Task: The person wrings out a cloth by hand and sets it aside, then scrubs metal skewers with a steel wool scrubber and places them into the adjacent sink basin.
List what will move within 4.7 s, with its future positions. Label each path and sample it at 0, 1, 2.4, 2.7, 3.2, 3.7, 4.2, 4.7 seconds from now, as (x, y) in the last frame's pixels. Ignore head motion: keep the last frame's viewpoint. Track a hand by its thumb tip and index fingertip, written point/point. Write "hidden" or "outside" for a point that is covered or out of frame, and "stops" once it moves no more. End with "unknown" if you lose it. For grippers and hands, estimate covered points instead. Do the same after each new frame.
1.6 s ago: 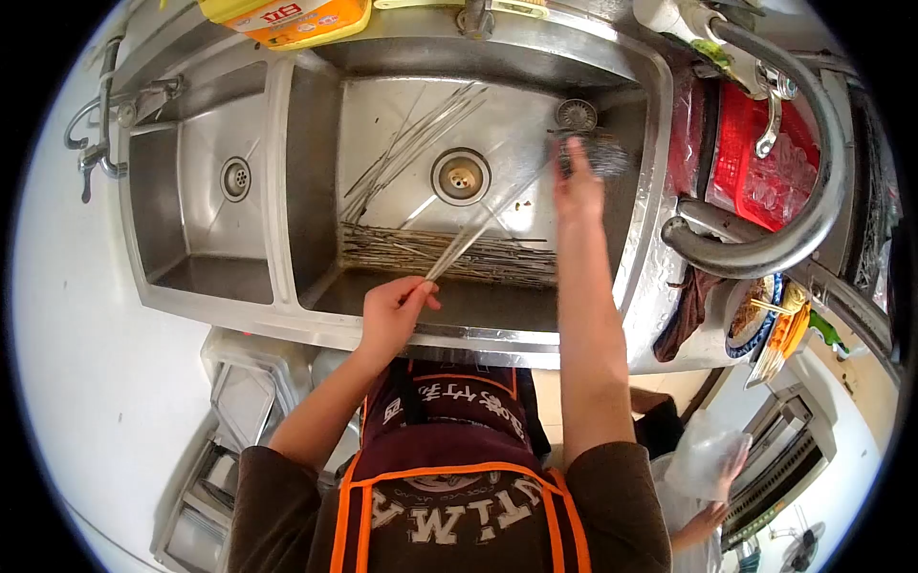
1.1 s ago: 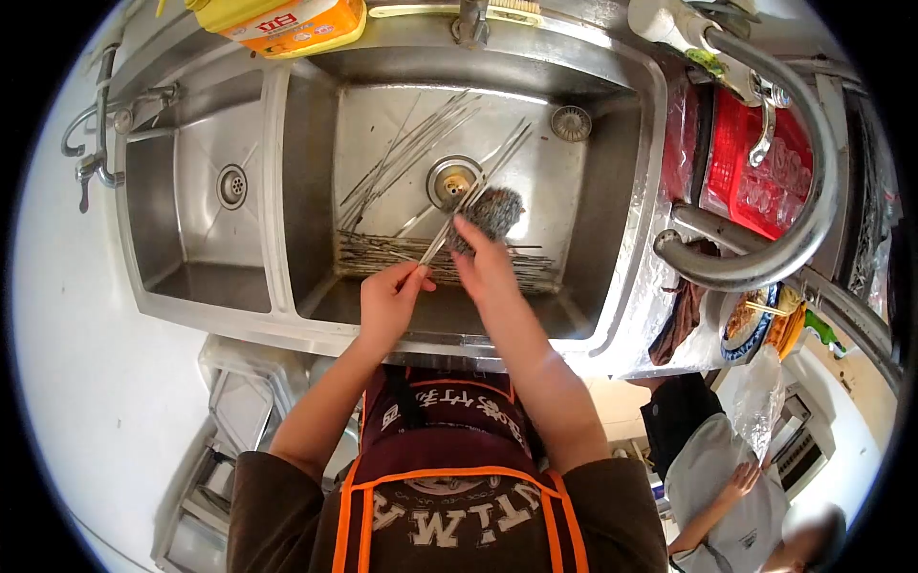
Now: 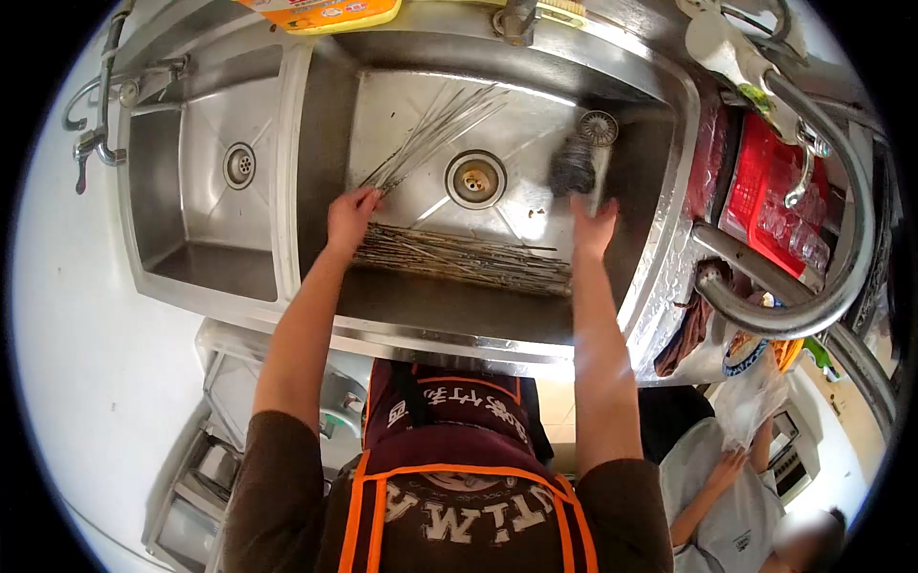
steel wool scrubber: (572, 166) (551, 133) stops
bunch of metal skewers: (429, 139) (431, 126) (409, 146) stops
bunch of metal skewers: hidden (464, 260) (508, 251) (505, 179) (514, 180) (510, 182) (501, 180) (488, 185)
left hand: (376, 194)/(378, 196) (389, 190)/(396, 174) (479, 247)/(501, 263) (432, 249)/(453, 244) (440, 248)/(466, 248) (424, 237)/(449, 229) (441, 226)/(466, 216) (457, 241)/(466, 246)
right hand: (576, 198)/(602, 196) (506, 266)/(509, 262) (498, 246)/(495, 255) (478, 198)/(473, 200) (513, 144)/(507, 144) (493, 170)/(483, 171) (483, 193)/(469, 201) (472, 201)/(458, 206)

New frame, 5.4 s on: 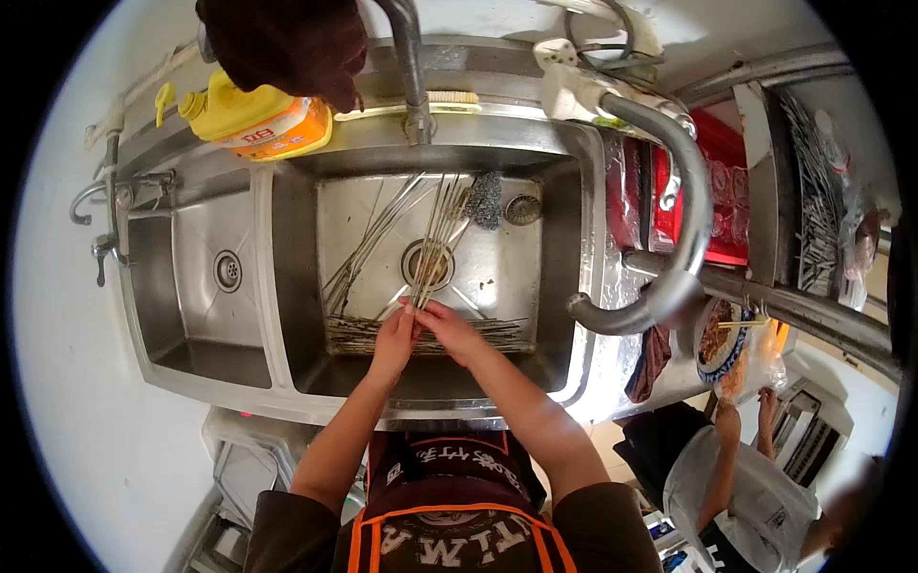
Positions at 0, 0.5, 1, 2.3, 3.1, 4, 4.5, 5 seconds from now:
steel wool scrubber: (485, 201) (474, 228) (449, 303) (424, 351) (414, 336) (432, 302) (469, 308) (472, 324)
bunch of metal skewers: (435, 244) (391, 246) (398, 244) (403, 276) (393, 273) (386, 256) (360, 238) (355, 228)
left hand: (407, 309)/(420, 314) (380, 321)/(388, 318) (399, 318)/(402, 327) (397, 352)/(397, 356) (387, 346)/(389, 352) (383, 328)/(385, 336) (357, 311)/(362, 316) (335, 295)/(340, 291)
right hand: (416, 311)/(407, 303) (485, 237)/(455, 215) (459, 306)/(443, 299) (411, 343)/(409, 334) (397, 325)/(401, 310) (413, 292)/(427, 287) (462, 295)/(462, 290) (468, 313)/(466, 307)

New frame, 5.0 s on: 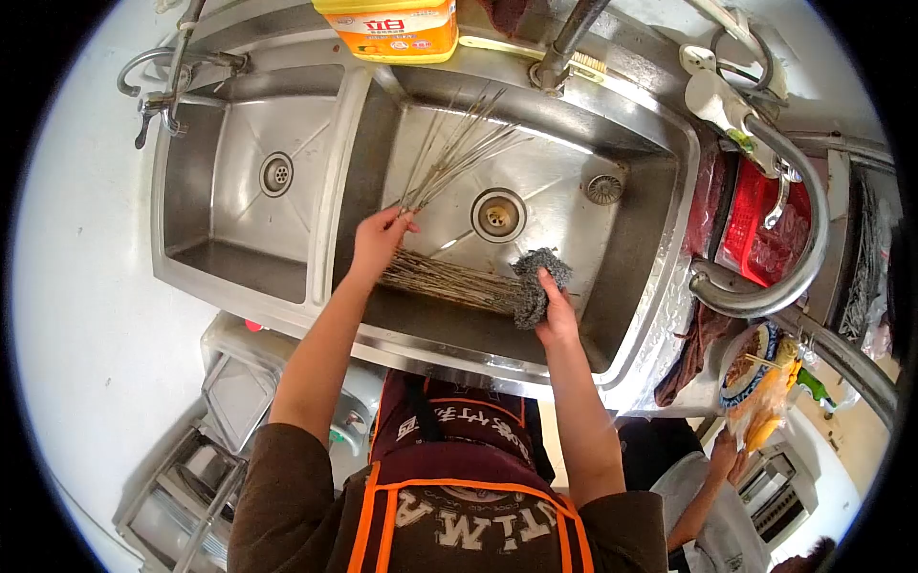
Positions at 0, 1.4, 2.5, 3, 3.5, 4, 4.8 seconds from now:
steel wool scrubber: (538, 284) (536, 256) (597, 203) (555, 282) (527, 267) (516, 278) (508, 282)
bunch of metal skewers: (449, 155) (489, 225) (487, 228) (434, 155) (518, 184) (543, 213) (514, 231)
left hand: (410, 218)/(413, 216) (457, 291)/(457, 297) (447, 288)/(444, 293) (394, 201)/(391, 203) (464, 250)/(466, 252) (486, 273)/(485, 277) (467, 290)/(465, 292)
right hand: (543, 270)/(539, 265) (543, 243)/(531, 236) (599, 187)/(596, 186) (558, 269)/(556, 267) (536, 254)/(522, 248) (505, 267)/(506, 258) (515, 266)/(505, 259)

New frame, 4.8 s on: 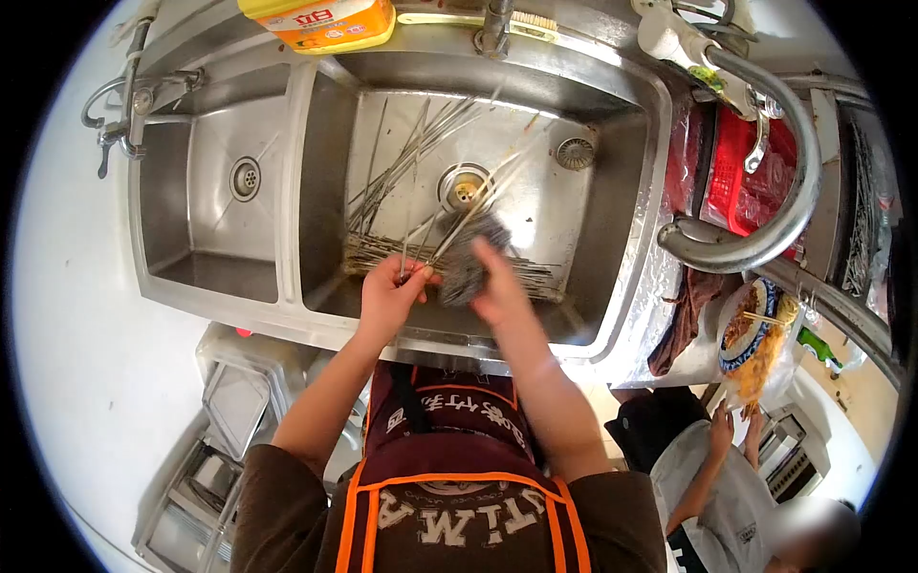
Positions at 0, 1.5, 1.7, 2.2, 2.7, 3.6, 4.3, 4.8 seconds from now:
steel wool scrubber: (472, 258) (438, 269) (500, 209) (440, 277) (575, 174) (552, 230) (459, 247) (577, 172)
bunch of metal skewers: (470, 203) (451, 214) (448, 240) (450, 220) (434, 225) (390, 156) (476, 201) (468, 229)
left hand: (427, 270)/(426, 272) (405, 287)/(404, 290) (399, 300)/(395, 304) (396, 293)/(393, 299) (381, 295)/(379, 301) (356, 218)/(359, 226) (430, 257)/(440, 259) (405, 298)/(412, 310)
right hand: (476, 240)/(468, 234) (426, 257)/(425, 244) (491, 190)/(490, 188) (439, 264)/(439, 254) (571, 159)/(568, 158) (552, 213)/(553, 209) (454, 233)/(454, 220) (570, 155)/(567, 151)

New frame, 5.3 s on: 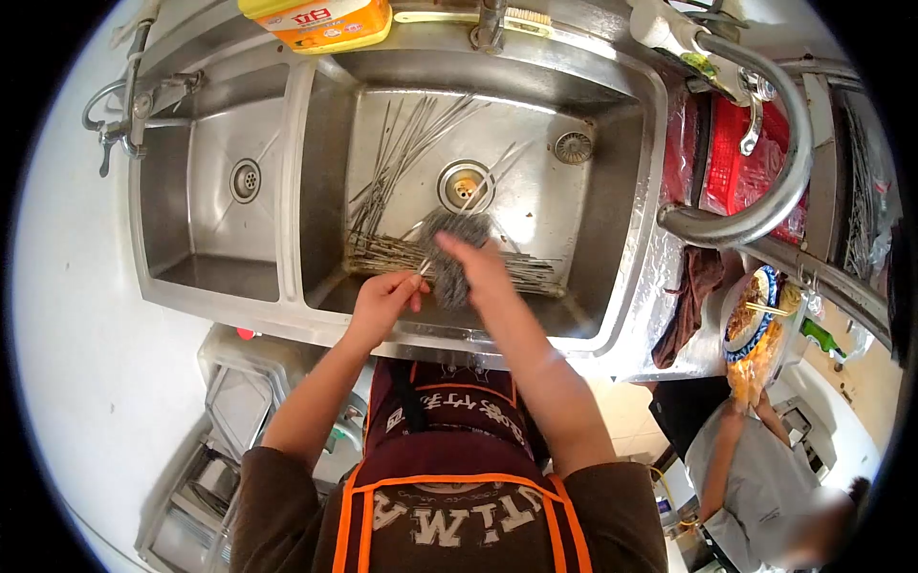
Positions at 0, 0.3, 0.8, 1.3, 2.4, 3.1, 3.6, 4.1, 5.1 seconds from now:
steel wool scrubber: (453, 254) (591, 162) (549, 165) (550, 200) (553, 190) stops
bunch of metal skewers: (402, 158) (402, 158) (402, 158) (402, 158) (407, 141) (410, 156) (209, 203) (258, 167) (274, 169)
bunch of metal skewers: (468, 209) (434, 223) (460, 218) (407, 148) hidden hidden hidden hidden hidden
left hand: (417, 280)/(424, 293) (387, 289)/(393, 302) (410, 267)/(419, 279) (383, 219)/(398, 203) (386, 195)/(375, 183) (379, 194)/(374, 182) (220, 285)/(213, 284) (259, 195)/(258, 205) (316, 168)/(322, 148)
right hand: (442, 235)/(446, 224) (581, 142)/(581, 147) (540, 145)/(548, 155) (553, 215)/(554, 177) (492, 275)/(491, 262) (493, 273)/(493, 262) (504, 265)/(501, 262) (484, 276)/(488, 257) (430, 200)/(433, 194)

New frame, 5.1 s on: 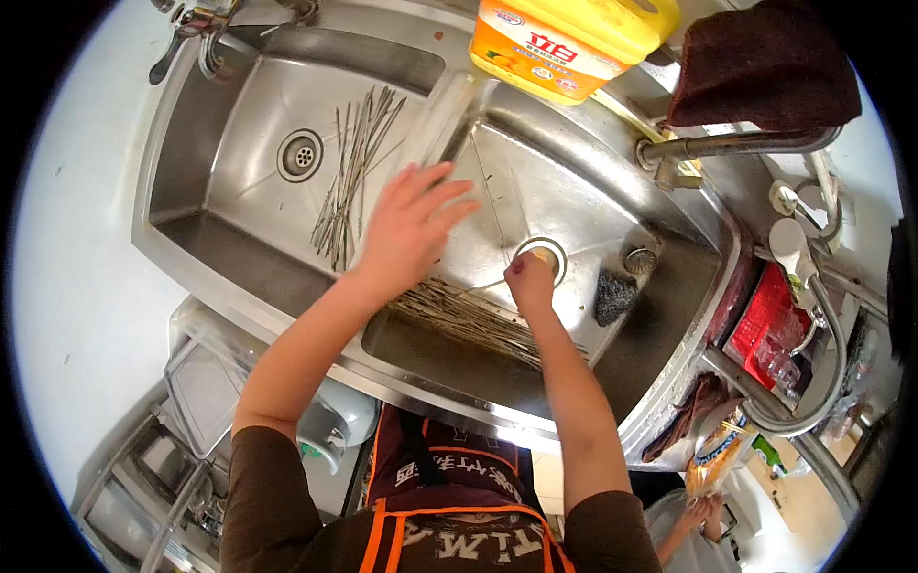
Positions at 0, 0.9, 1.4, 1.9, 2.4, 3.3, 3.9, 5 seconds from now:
steel wool scrubber: (614, 295) (614, 295) (614, 295) (614, 295) (614, 295) (562, 315) (615, 291) (546, 327)
bunch of metal skewers: hidden hidden (506, 335) (557, 305) (531, 257) (573, 251) (556, 278) (540, 265)
left hand: (460, 221)/(482, 204) (463, 274)/(473, 282) (480, 289)/(497, 295) (510, 317)/(522, 316) (527, 273)/(536, 278) (551, 304)/(550, 310) (535, 340)/(532, 344) (528, 326)/(526, 333)
right hand: (514, 273)/(518, 268) (528, 343)/(533, 336) (514, 360)/(517, 353) (554, 312)/(537, 317) (545, 273)/(546, 265) (570, 310)/(554, 297) (618, 276)/(622, 271) (546, 325)/(537, 308)

